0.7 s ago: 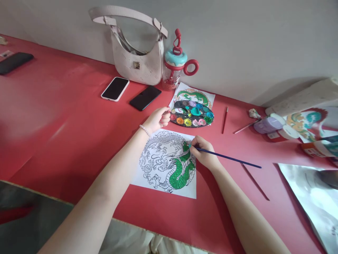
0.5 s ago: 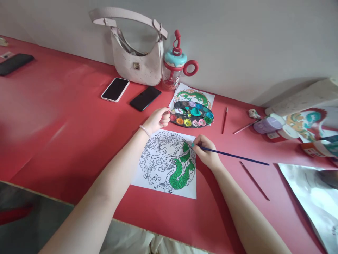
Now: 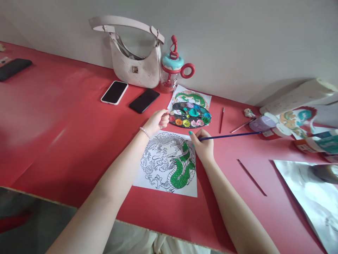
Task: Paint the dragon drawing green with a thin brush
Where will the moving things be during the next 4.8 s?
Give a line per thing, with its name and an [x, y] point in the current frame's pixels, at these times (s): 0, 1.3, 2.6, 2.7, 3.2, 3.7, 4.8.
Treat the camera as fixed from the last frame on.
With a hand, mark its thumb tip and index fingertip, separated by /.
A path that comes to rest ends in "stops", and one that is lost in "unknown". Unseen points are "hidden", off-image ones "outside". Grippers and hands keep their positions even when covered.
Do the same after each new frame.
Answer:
long blue paintbrush: [224, 136] [219, 140] [217, 141] [219, 143] [218, 147] [215, 145] [216, 144]
right hand: [191, 132]/[199, 141] [190, 136]/[196, 144] [190, 138]/[196, 145] stops

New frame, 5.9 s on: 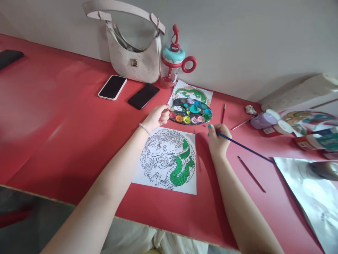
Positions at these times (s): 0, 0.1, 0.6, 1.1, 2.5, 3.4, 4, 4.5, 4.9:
long blue paintbrush: [238, 144] [229, 141] [225, 136] [223, 135] [224, 141] [224, 140] [225, 141] stops
right hand: [209, 125]/[209, 131] [219, 123]/[213, 125] [218, 122]/[215, 125] [217, 122]/[212, 124] [191, 133]/[197, 143] stops

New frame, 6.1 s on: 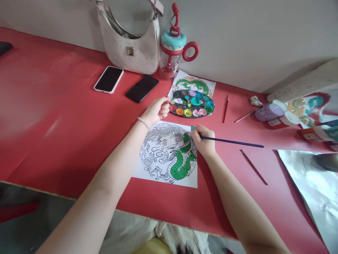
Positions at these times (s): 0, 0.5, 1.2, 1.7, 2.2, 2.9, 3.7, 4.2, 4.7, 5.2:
long blue paintbrush: [225, 140] [228, 142] [231, 140] [229, 141] [230, 142] [230, 142] [229, 143] [229, 142] stops

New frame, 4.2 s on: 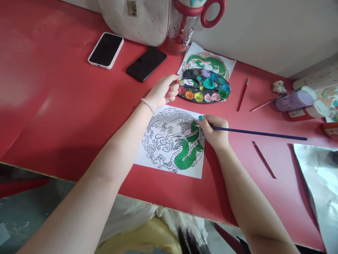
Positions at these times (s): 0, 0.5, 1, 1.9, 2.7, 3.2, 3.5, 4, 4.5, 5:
long blue paintbrush: [250, 133] [254, 130] [252, 131] [255, 132] [253, 131] [254, 118] [248, 118] [247, 116] stops
right hand: [200, 117]/[208, 130] [203, 114]/[210, 129] [203, 114]/[210, 129] [204, 114]/[213, 129] [202, 115]/[210, 130] [242, 107]/[239, 99] [237, 106]/[244, 106] [238, 104]/[237, 105] stops

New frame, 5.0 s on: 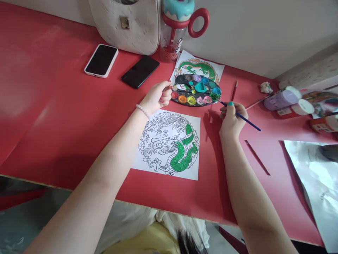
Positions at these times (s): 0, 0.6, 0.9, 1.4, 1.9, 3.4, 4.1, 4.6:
long blue paintbrush: [238, 114] [246, 111] [245, 111] [246, 115] [229, 118] [237, 116] stops
right hand: [229, 105]/[225, 106] [228, 107]/[228, 102] [229, 107]/[228, 102] [231, 107]/[232, 104] [207, 112]/[205, 118] [196, 116]/[202, 126] stops

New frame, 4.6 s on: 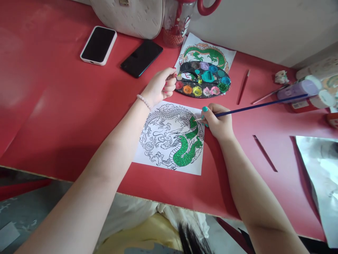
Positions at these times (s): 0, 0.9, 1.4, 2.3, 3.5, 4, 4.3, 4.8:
long blue paintbrush: [250, 107] [251, 108] [254, 108] [256, 110] [257, 112] [259, 113] [259, 113] [253, 117]

